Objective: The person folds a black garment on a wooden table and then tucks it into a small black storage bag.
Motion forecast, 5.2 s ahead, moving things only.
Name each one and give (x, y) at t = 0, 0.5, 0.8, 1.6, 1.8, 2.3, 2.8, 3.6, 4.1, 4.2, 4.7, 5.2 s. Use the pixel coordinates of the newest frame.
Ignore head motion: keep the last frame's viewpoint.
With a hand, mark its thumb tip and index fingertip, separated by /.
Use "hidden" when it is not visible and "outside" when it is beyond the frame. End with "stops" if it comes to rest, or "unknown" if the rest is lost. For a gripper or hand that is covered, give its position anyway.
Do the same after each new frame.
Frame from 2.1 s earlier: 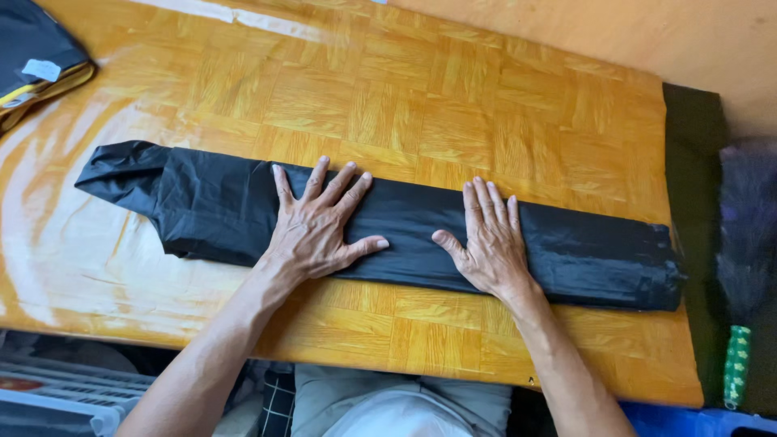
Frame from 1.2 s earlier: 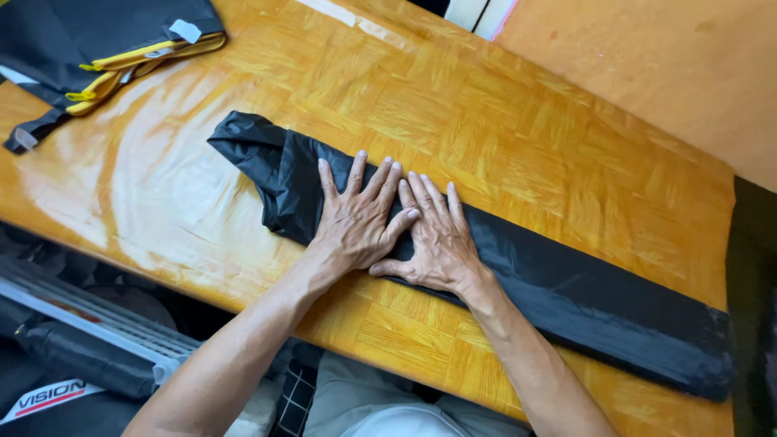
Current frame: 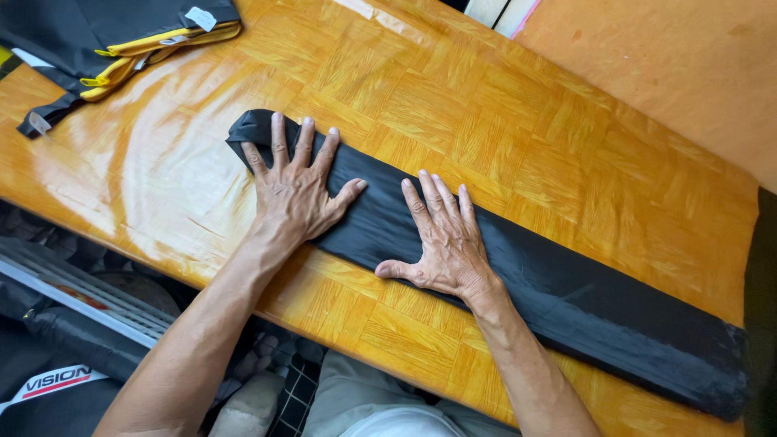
black garment: (480, 255) (484, 257) (479, 258) (482, 256) (483, 257) (495, 263) (505, 272) (475, 248) (493, 256) (502, 258) (495, 256) (465, 251)
left hand: (365, 184)/(334, 132) (363, 183)/(306, 119) (367, 207)/(339, 113) (352, 256)/(365, 150) (427, 261)/(429, 165) (490, 312)/(503, 215) (484, 318)/(518, 222) (540, 332)/(570, 259) (636, 359)/(646, 333) (639, 359)/(654, 333) (638, 364)/(665, 319) (632, 361)/(674, 325)
right hand: (374, 277)/(402, 183) (373, 277)/(401, 184) (373, 273)/(403, 182) (450, 318)/(478, 221) (451, 317)/(479, 220) (485, 331)/(524, 236) (535, 334)/(591, 257) (611, 333)/(672, 282) (648, 330)/(720, 296) (716, 353)/outside (686, 402)/(677, 387) (672, 338)/(713, 351)

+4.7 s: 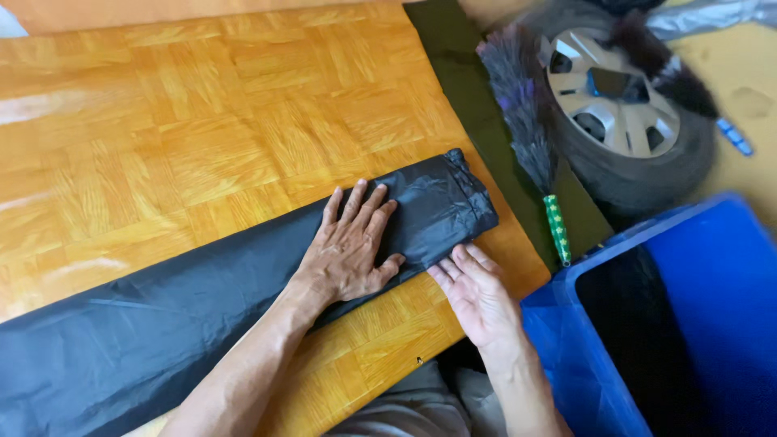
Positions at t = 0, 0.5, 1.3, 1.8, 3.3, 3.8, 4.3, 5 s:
black garment: (200, 310) (183, 320) (134, 346) (131, 346) (127, 345) (121, 354) (94, 374) (100, 369)
left hand: (400, 267)/(394, 208) (396, 268)/(403, 206) (359, 194)/(346, 156) (358, 197)/(360, 182) (370, 251)/(352, 208) (364, 248)/(357, 206) (295, 297)/(276, 237) (184, 378)/(114, 316)
right hand: (456, 254)/(451, 240) (410, 218)/(440, 200) (421, 260)/(380, 222) (367, 213)/(370, 176) (384, 177)/(383, 169) (351, 225)/(351, 187) (323, 250)/(328, 200) (317, 266)/(330, 206)

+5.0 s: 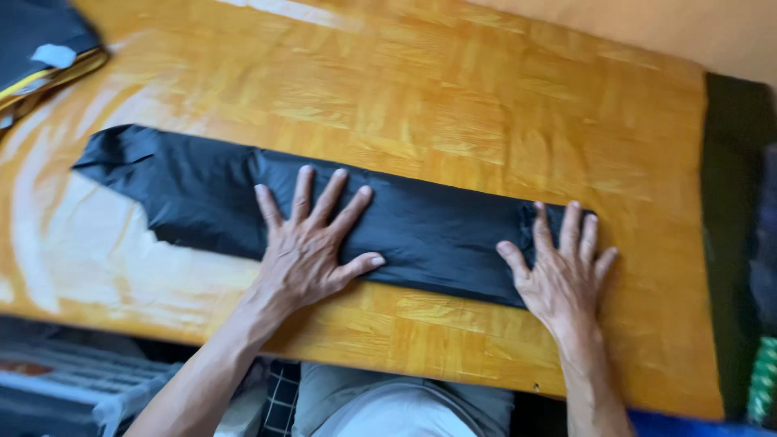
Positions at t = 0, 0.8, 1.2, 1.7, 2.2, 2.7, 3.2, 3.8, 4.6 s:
black garment: (334, 218) (369, 223) (369, 221) (370, 228) (369, 227) (357, 220) (381, 216) (380, 217) (375, 219)
black pouch with yellow zipper: (34, 34) (34, 34) (34, 34) (86, 52) (219, 39) (529, 131) (541, 140) stops
left hand: (381, 259)/(369, 189) (231, 105)/(209, 91) (59, 117)/(71, 109) (117, 75)/(132, 48) (226, 94)/(231, 91) (536, 171)/(544, 166) (531, 176)/(546, 168) (522, 178)/(536, 168) (520, 177)/(534, 166)
right hand: (502, 247)/(539, 206) (487, 242)/(543, 209) (489, 242)/(545, 208) (488, 247)/(542, 210) (487, 246)/(545, 207) (497, 245)/(554, 207) stops

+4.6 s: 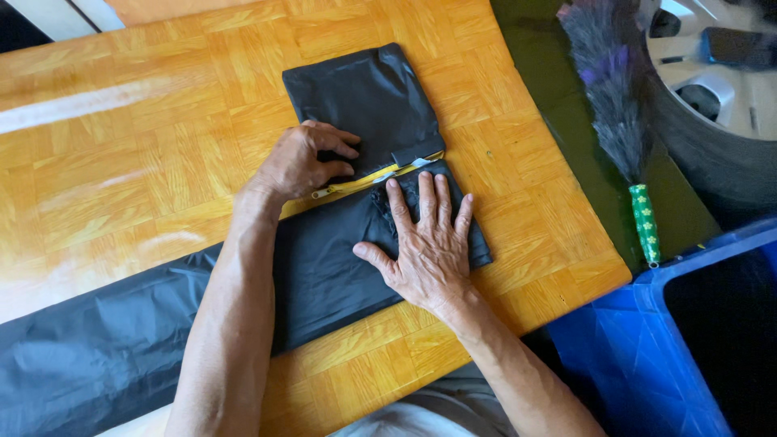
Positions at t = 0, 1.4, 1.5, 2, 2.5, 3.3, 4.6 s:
black garment: (212, 313) (194, 324) (193, 322) (194, 318) (163, 333) (99, 374) (118, 356)
left hand: (355, 170)/(361, 152) (377, 212)/(377, 207) (377, 215)/(378, 209) (367, 246)/(377, 196) (363, 246)/(354, 201) (263, 262)/(281, 258) (273, 263)/(252, 211)
right hand: (357, 249)/(392, 183) (365, 260)/(395, 182) (373, 265)/(419, 168) (444, 243)/(458, 223) (411, 276)/(437, 242) (332, 327)/(301, 288) (328, 222)/(328, 194)

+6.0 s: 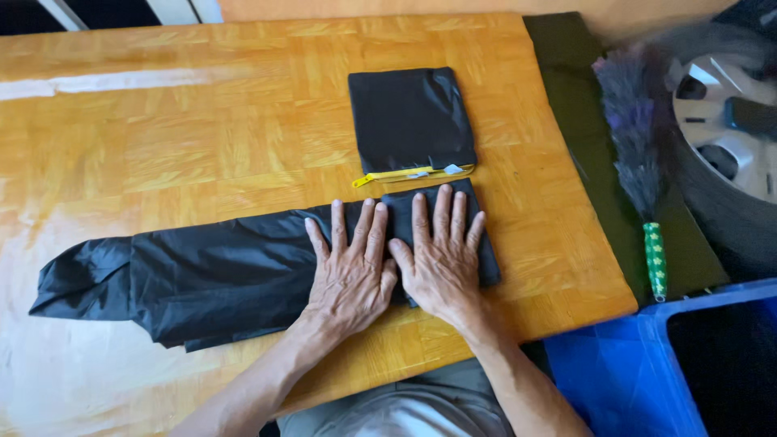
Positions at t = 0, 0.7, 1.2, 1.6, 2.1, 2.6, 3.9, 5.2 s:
left hand: (391, 268)/(383, 210) (410, 274)/(395, 221) (407, 270)/(394, 221) (405, 269)/(391, 219) (405, 270)/(390, 219) (420, 256)/(429, 204) (433, 304)/(427, 213) (400, 262)/(399, 201)
right hand: (394, 243)/(418, 198) (445, 209)/(450, 176) (461, 180)/(455, 183) (453, 185)/(456, 180) (420, 226)/(445, 190) (411, 241)/(436, 199) (442, 184)/(454, 193) (395, 241)/(414, 191)

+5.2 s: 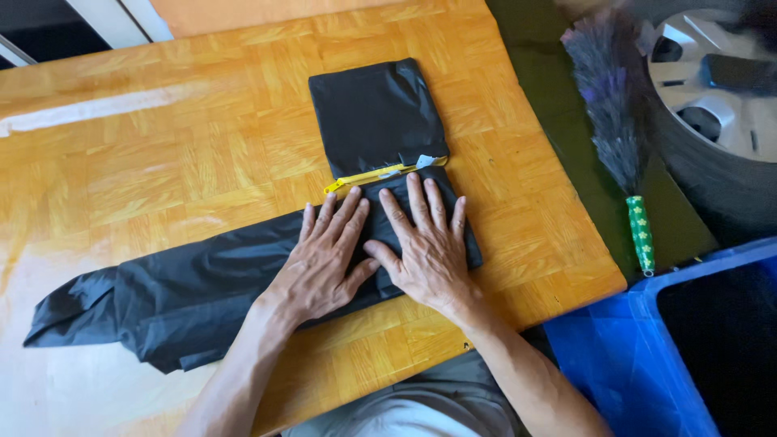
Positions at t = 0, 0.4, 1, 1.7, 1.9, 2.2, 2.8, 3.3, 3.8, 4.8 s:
left hand: (375, 267)/(368, 205) (374, 263)/(368, 206) (375, 263)/(380, 218) (397, 269)/(385, 208) (397, 271)/(385, 210) (395, 270)/(384, 207) (396, 270)/(383, 208) (395, 273)/(384, 210) (391, 275)/(380, 210) (383, 251)/(355, 192)
right hand: (368, 246)/(382, 193) (370, 240)/(386, 188) (379, 244)/(387, 188) (437, 168)/(453, 182) (439, 174)/(455, 183) (441, 166)/(453, 180) (457, 237)/(461, 245) (433, 171)/(441, 176) (400, 195)/(421, 166) (381, 228)/(395, 182)

